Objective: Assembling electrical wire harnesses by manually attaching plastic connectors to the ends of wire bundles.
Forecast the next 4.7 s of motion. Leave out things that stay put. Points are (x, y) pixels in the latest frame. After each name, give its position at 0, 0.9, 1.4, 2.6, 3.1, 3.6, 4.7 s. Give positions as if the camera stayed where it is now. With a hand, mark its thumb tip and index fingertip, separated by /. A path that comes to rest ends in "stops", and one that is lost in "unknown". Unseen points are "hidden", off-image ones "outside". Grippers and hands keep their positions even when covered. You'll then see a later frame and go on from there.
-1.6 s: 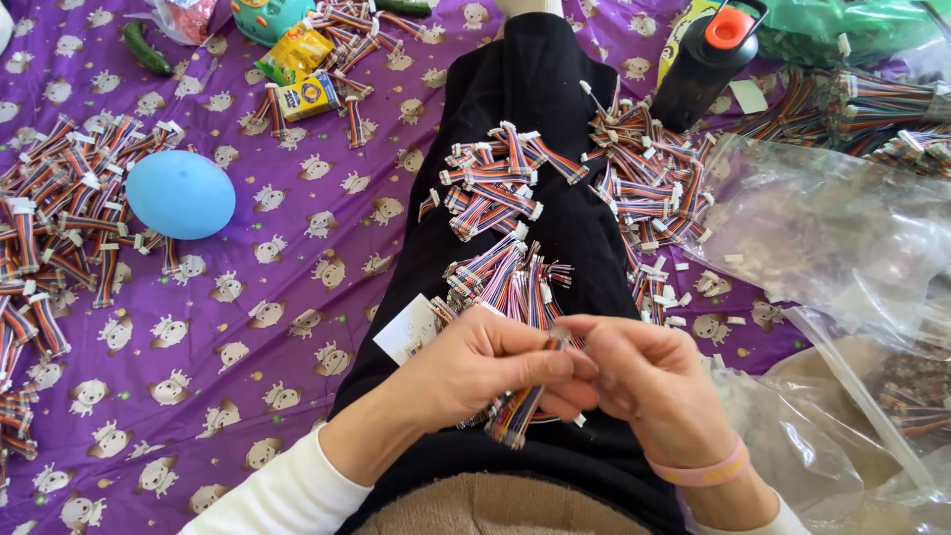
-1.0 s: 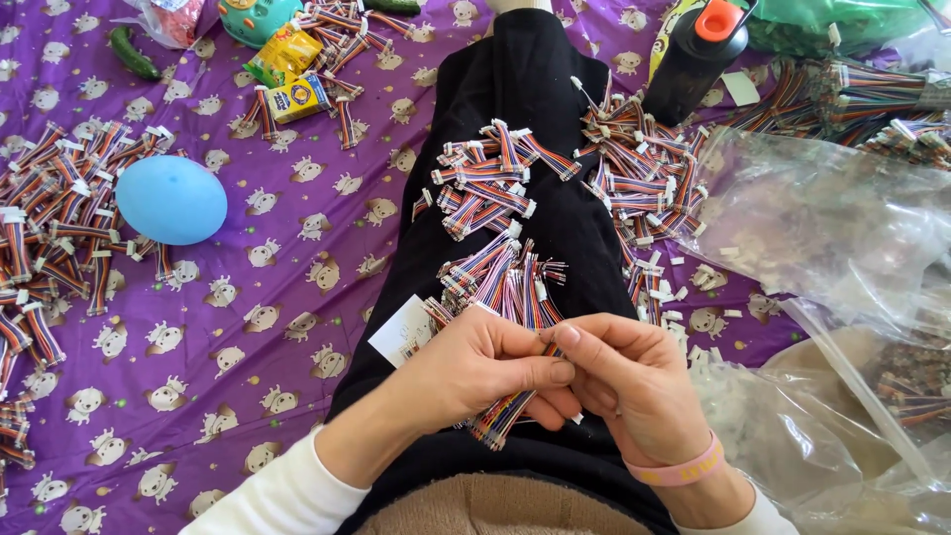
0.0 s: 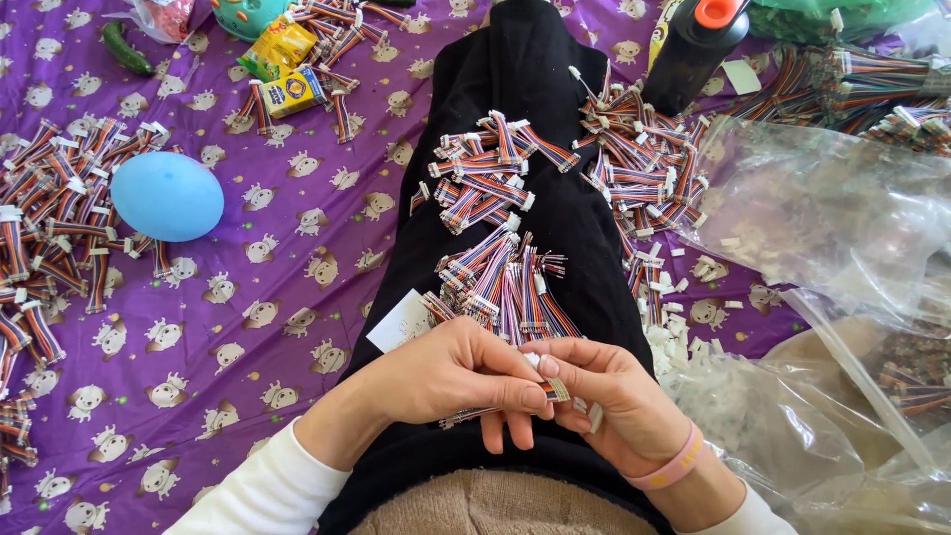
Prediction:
multicolored ribbon wire bundle: (502, 404) (480, 391) (486, 389) (516, 368) (524, 363) (526, 354) (538, 337)
small white plastic connector: (533, 361) (552, 372) (549, 378) (549, 361) (547, 364) (547, 354) (552, 342)
left hand: (535, 401)/(546, 416) (525, 386)/(525, 405) (521, 391)/(515, 411) (520, 372)/(509, 402) (520, 361)/(489, 373) (528, 349)/(519, 354) (532, 348)/(536, 343)
right hand: (552, 369)/(528, 355) (573, 379)/(550, 357) (568, 385)/(548, 366) (558, 373)/(544, 351) (553, 378)/(542, 357) (556, 364)/(545, 347) (563, 350)/(549, 333)

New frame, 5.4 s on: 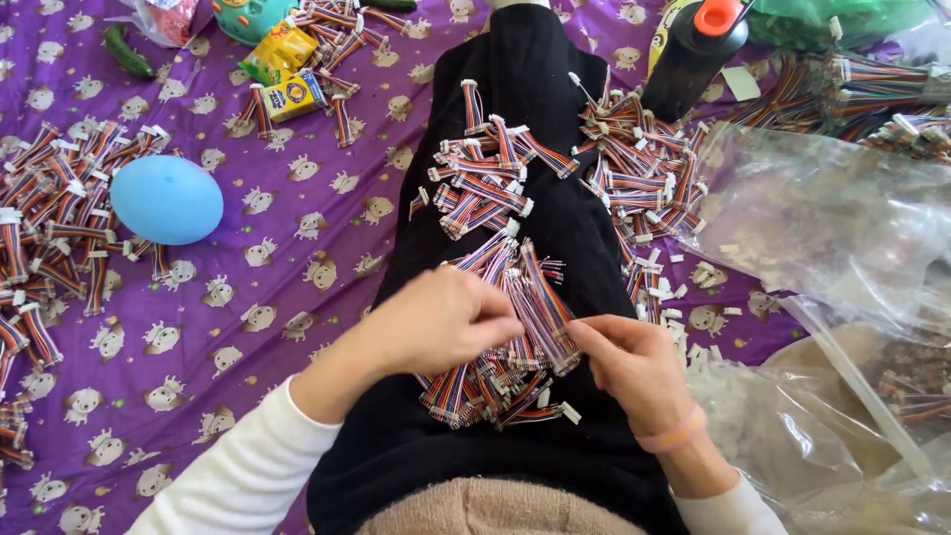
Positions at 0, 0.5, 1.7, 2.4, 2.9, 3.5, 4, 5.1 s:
multicolored ribbon wire bundle: (550, 308) (552, 310) (528, 405) (503, 391) (517, 422) (491, 406) (506, 399) (534, 384)
small white plastic connector: hidden hidden hidden (561, 363) (565, 372) stops
left hand: (510, 332)/(498, 336) (557, 351)/(577, 337) (569, 387)/(575, 401) (534, 373)/(544, 385) (545, 423)/(557, 436) (535, 401)/(538, 417) (540, 401)/(540, 412) (535, 388)/(525, 414)
right hand: (579, 332)/(566, 339) (570, 376)/(553, 385) (586, 347)/(563, 349) (579, 365)/(553, 344) (562, 389)/(536, 386) (588, 392)/(563, 374) (590, 389)/(566, 374) (578, 387)/(565, 375)

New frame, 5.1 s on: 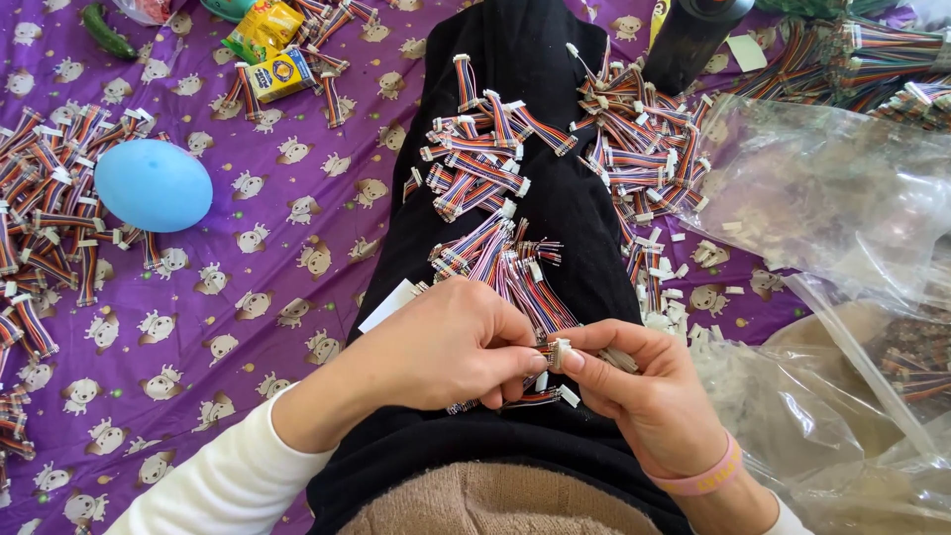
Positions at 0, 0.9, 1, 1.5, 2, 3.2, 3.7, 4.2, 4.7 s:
multicolored ribbon wire bundle: (528, 361) (534, 354) (535, 354) (537, 359) (523, 369) (532, 361) (534, 346) (500, 121) (485, 120)
multicolored ribbon wire bundle: hidden hidden hidden hidden hidden hidden hidden (547, 314) (577, 310)
left hand: (528, 365)/(518, 392) (537, 372)/(523, 397) (532, 364)/(526, 387) (537, 351)/(529, 381) (530, 360)/(541, 375) (527, 365)/(505, 385) (528, 349)/(515, 357) (516, 154)/(506, 82) (522, 363)/(527, 369)
right hand: (573, 363)/(559, 351) (571, 361)/(554, 342) (576, 359)/(561, 341) (575, 362)/(560, 341) (577, 370)/(559, 351) (562, 370)/(552, 356) (573, 361)/(558, 342) (566, 332)/(571, 327) (605, 329)/(591, 339)

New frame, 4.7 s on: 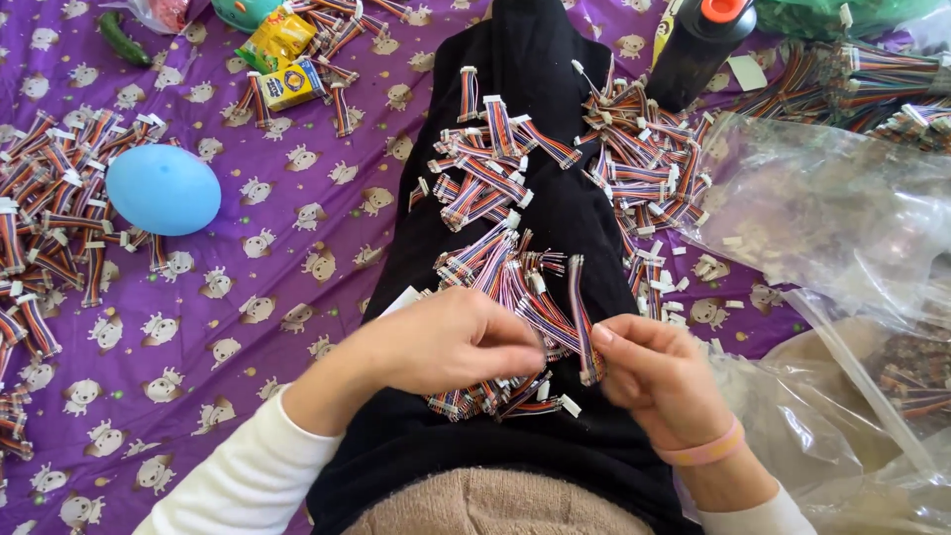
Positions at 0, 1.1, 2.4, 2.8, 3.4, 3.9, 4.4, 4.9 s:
multicolored ribbon wire bundle: (581, 318) (522, 407) (502, 393) (503, 401) (513, 405) (486, 405) (492, 401) (514, 395)
small white plastic connector: hidden hidden (571, 364) (571, 371) (563, 388) (558, 394) (555, 384) (548, 386)
left hand: (527, 369)/(531, 375) (563, 381)/(576, 394) (529, 383)/(538, 400) (530, 395)/(544, 407) (538, 407)/(552, 420) (525, 406)/(524, 422) (525, 399)/(524, 420) (527, 405)/(514, 427)
right hand: (608, 338)/(594, 347) (578, 353)/(558, 351) (586, 350)/(544, 337) (584, 366)/(545, 351) (578, 389)/(555, 374) (576, 399)/(555, 381) (575, 389)/(551, 366) (555, 395)/(544, 378)

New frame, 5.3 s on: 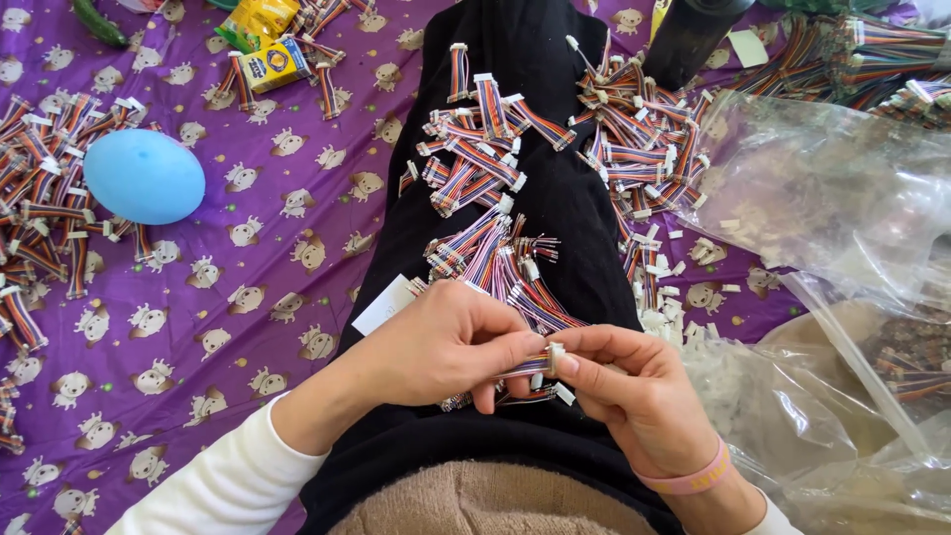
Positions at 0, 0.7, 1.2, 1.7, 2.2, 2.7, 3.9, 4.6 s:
multicolored ribbon wire bundle: (513, 369) (532, 368) (525, 365) (524, 361) (530, 345) (512, 363) (475, 91) (475, 91)
multicolored ribbon wire bundle: hidden hidden hidden hidden hidden hidden (562, 303) (525, 322)
left hand: (532, 348)/(526, 383) (538, 352)/(501, 383) (531, 361)/(515, 397) (523, 364)/(511, 396) (533, 348)/(512, 367) (510, 344)/(506, 354) (560, 321)/(558, 331) (522, 291)/(559, 291)
right hand: (570, 370)/(554, 346) (571, 366)/(560, 347) (561, 370)/(550, 353) (548, 374)/(539, 360) (561, 359)/(548, 339) (564, 368)/(544, 349) (600, 340)/(554, 350) (530, 393)/(507, 392)

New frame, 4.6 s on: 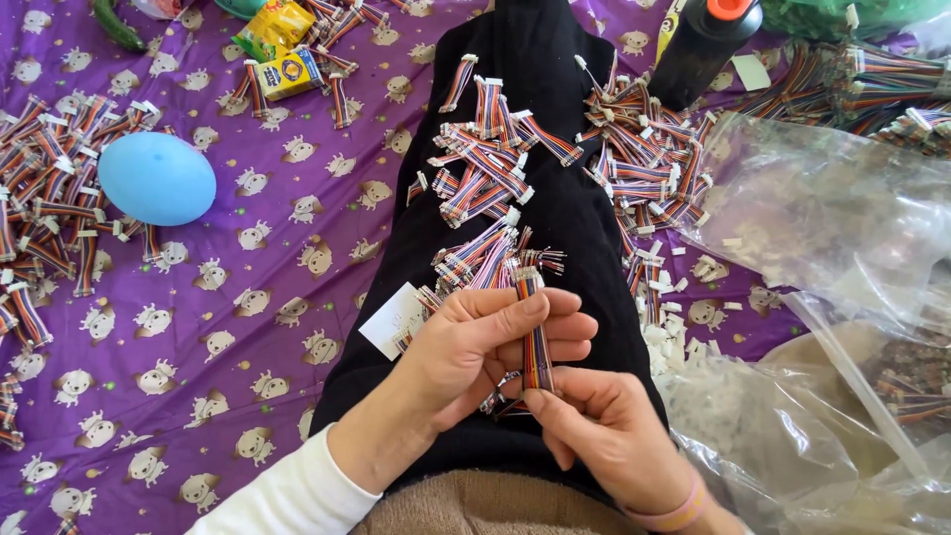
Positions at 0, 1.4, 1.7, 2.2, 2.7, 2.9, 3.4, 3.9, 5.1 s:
multicolored ribbon wire bundle: (533, 336) (508, 394) (517, 410) (520, 416) (490, 403) (498, 402) (511, 399) (525, 389) (527, 384)
small white plastic connector: hidden (573, 366) (572, 378) (569, 401) (570, 387) (567, 386) (565, 390) (560, 380) (557, 379)
left hand: (533, 305)/(569, 306) (537, 380)/(548, 395) (544, 402)/(557, 417) (535, 402)/(545, 416) (534, 394)/(533, 412) (537, 405)/(537, 419) (530, 396)/(530, 414) (528, 390)/(513, 418) (537, 383)/(529, 410)
right hand: (537, 406)/(513, 405) (590, 351)/(558, 345) (578, 387)/(540, 356) (575, 402)/(551, 385) (586, 395)/(565, 373) (585, 394)/(565, 368) (579, 396)/(563, 380) (568, 393)/(557, 375) (564, 387)/(549, 371)

